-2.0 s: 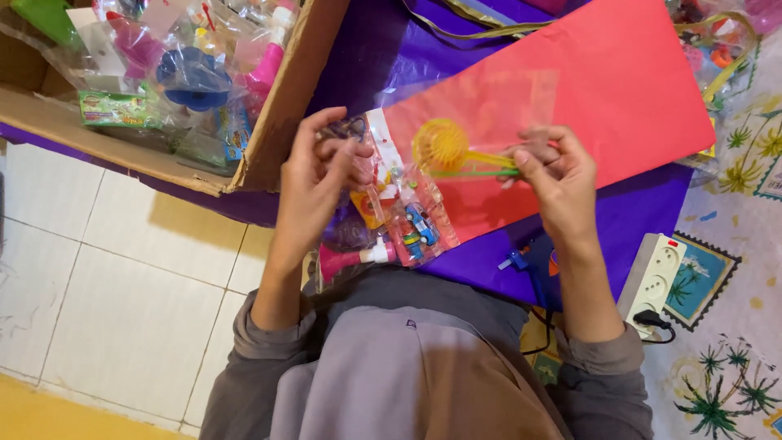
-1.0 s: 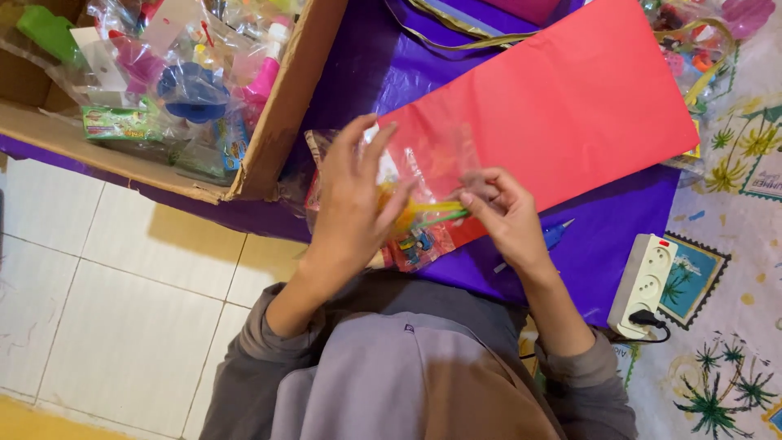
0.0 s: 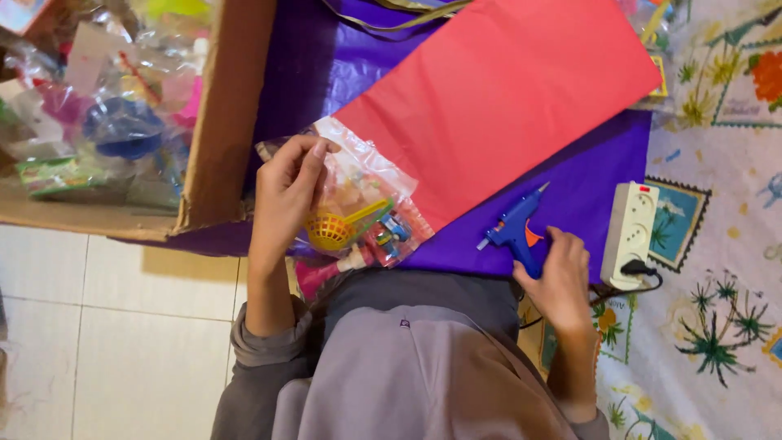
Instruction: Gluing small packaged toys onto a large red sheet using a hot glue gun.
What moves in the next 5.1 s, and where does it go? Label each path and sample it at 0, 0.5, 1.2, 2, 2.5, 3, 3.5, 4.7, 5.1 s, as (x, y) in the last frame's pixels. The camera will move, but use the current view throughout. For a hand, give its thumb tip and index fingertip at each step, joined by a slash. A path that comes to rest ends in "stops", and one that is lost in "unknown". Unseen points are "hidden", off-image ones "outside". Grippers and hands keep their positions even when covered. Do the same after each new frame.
clear packet with yellow basket toy: (348, 208) (350, 209) (322, 213) (314, 209) (310, 207) (319, 201) (331, 204) stops
blue hot glue gun: (517, 227) (548, 234) (515, 147) (397, 119) (361, 111) (353, 114) (337, 99) (336, 106) (334, 106)
left hand: (317, 148)/(335, 151) (319, 146)/(336, 151) (293, 153)/(310, 157) (293, 153)/(308, 154) (307, 152)/(315, 142) (321, 147)/(328, 147) (338, 162)/(338, 149) stops
right hand: (518, 265)/(549, 228) (526, 269)/(544, 237) (504, 203)/(488, 176) (443, 169)/(434, 150) (409, 150)/(424, 169) (396, 149)/(400, 146) (383, 151)/(386, 137) (376, 152)/(389, 148) (375, 151)/(393, 152)

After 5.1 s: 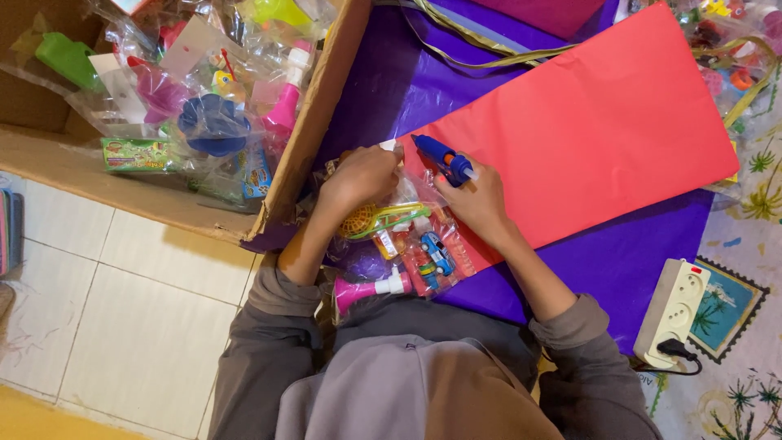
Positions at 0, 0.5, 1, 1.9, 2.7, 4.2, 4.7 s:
clear packet with yellow basket toy: (376, 214) (375, 213) (375, 213) (379, 211) (370, 214) (385, 201) (387, 193)
blue hot glue gun: (444, 159) (445, 160) (445, 163) (440, 132) (484, 146) (442, 152) (442, 153)
left hand: (392, 178)/(394, 171) (391, 184)/(389, 178) (392, 181)/(391, 173) (393, 180)/(391, 176) (388, 165)/(397, 149) (399, 163)/(400, 146) (394, 150)/(399, 146)
right hand: (435, 178)/(453, 182) (438, 180)/(453, 188) (440, 183)/(456, 191) (432, 159)/(461, 169) (470, 175)/(479, 179) (428, 184)/(435, 167) (427, 186)/(436, 167)

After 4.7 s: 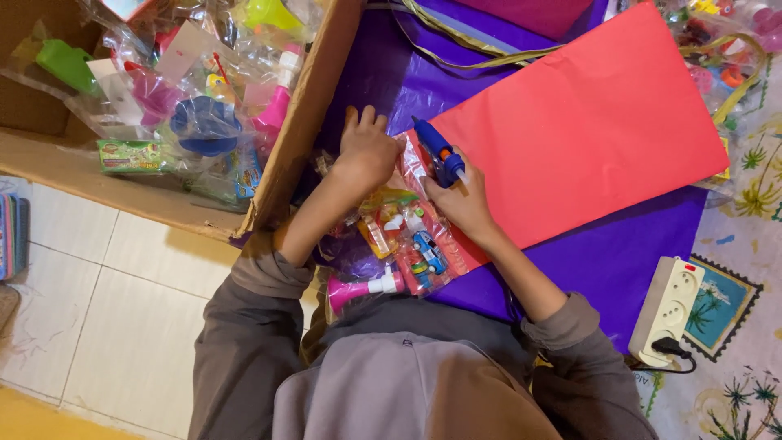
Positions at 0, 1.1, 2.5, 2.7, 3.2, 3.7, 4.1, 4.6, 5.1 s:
clear packet with yellow basket toy: (385, 192) (385, 190) (382, 182) (384, 184) (368, 172) (369, 168) (371, 168) (381, 164) (382, 160)
blue hot glue gun: (437, 150) (445, 155) (455, 150) (451, 154) (452, 160) (451, 166) (460, 147) (481, 141) (496, 185)
left hand: (391, 149)/(396, 145) (410, 179)/(400, 154) (412, 190)/(401, 159) (407, 191)/(400, 156) (412, 205)/(405, 158) (410, 202)/(404, 159) (408, 194)/(406, 152) (416, 167)/(405, 159) (420, 154)/(400, 159)
right hand: (423, 183)/(432, 164) (426, 179)/(432, 170) (433, 173)/(437, 163) (429, 175)/(433, 166) (427, 181)/(428, 170) (422, 188)/(426, 174) (433, 173)/(428, 161) (447, 157)/(455, 146) (473, 195)/(473, 206)

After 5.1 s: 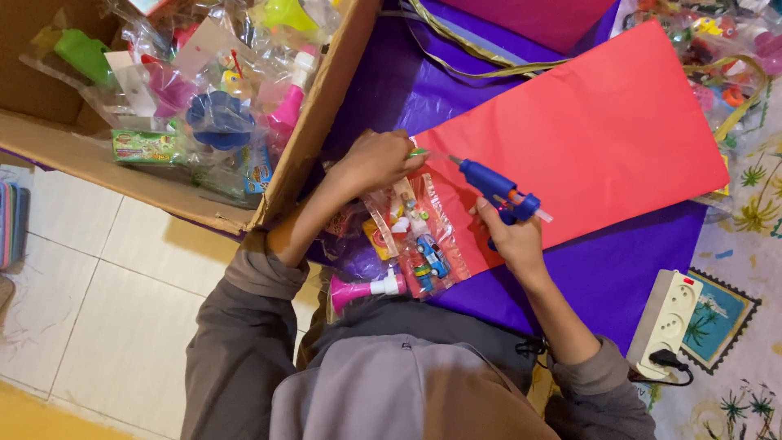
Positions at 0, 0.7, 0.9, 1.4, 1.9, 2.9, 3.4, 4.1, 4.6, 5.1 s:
clear packet with yellow basket toy: (386, 163) (380, 167) (380, 162) (381, 159) (381, 158) (382, 169) (367, 168) (369, 167) (368, 162) (368, 160)
blue hot glue gun: (499, 191) (508, 197) (484, 198) (459, 183) (455, 181) (464, 186) (473, 197) (471, 198) (464, 197) (455, 184)
left hand: (424, 158)/(404, 162) (418, 163)/(405, 163) (418, 154)/(401, 162) (420, 152)/(398, 166) (422, 153)/(399, 167) (420, 171)/(412, 166) (414, 189)/(408, 160) (420, 189)/(408, 163) (424, 161)/(406, 162) (425, 159)/(407, 164)
right hand: (476, 199)/(476, 211) (489, 204)/(487, 218) (462, 214)/(480, 222) (446, 192)/(468, 208) (444, 191)/(462, 206) (448, 204)/(469, 211) (456, 207)/(477, 218) (457, 213)/(473, 220) (452, 210)/(476, 228) (445, 198)/(461, 208)

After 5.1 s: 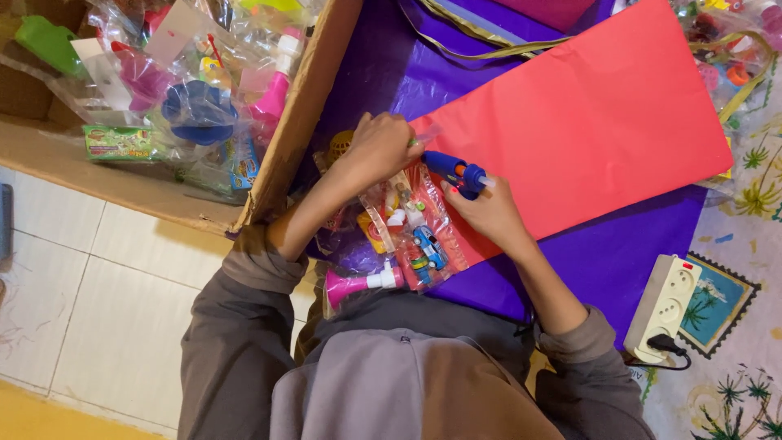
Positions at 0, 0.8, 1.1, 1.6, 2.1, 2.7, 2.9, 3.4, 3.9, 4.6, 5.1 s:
blue hot glue gun: (455, 172) (453, 173) (453, 173) (453, 173) (452, 163) (515, 178) (525, 172) (517, 179) (523, 180) (528, 171) (520, 176)
left hand: (423, 146)/(405, 151) (422, 149)/(407, 151) (421, 147)/(407, 150) (421, 148)/(407, 150) (419, 149)/(406, 151) (416, 178)/(408, 160) (417, 188)/(407, 159) (415, 179)/(412, 154) (417, 189)/(412, 156) (416, 178)/(414, 157) (419, 176)/(410, 157)
right hand: (445, 187)/(461, 196) (444, 191)/(458, 195) (445, 191)/(460, 196) (444, 194)/(463, 201) (441, 188)/(459, 192) (495, 197)/(512, 204) (499, 187)/(508, 208) (503, 195)/(501, 194) (502, 186)/(491, 189) (510, 184)/(492, 186) (503, 187)/(486, 193)

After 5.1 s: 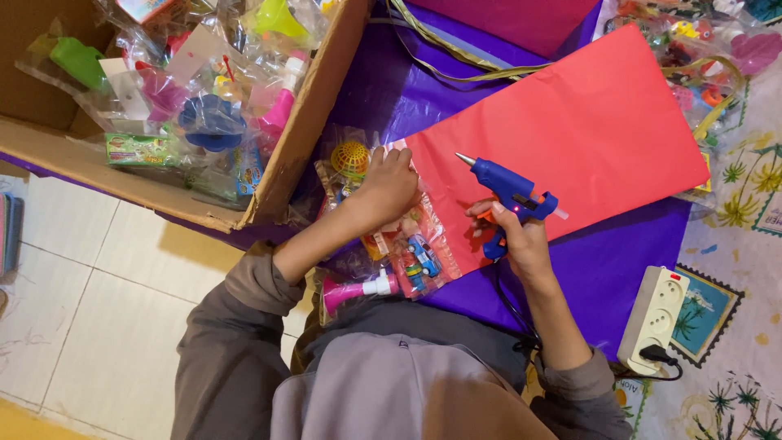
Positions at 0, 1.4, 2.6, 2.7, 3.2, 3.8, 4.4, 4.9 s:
blue hot glue gun: (510, 191) (469, 220) (451, 199) stops
left hand: (415, 192)/(407, 175) (414, 170)/(404, 176) stops
right hand: (494, 201)/(479, 207) (458, 239)/(468, 231) (441, 215)/(468, 222) (441, 215)/(469, 223) (445, 218)/(471, 226) stops

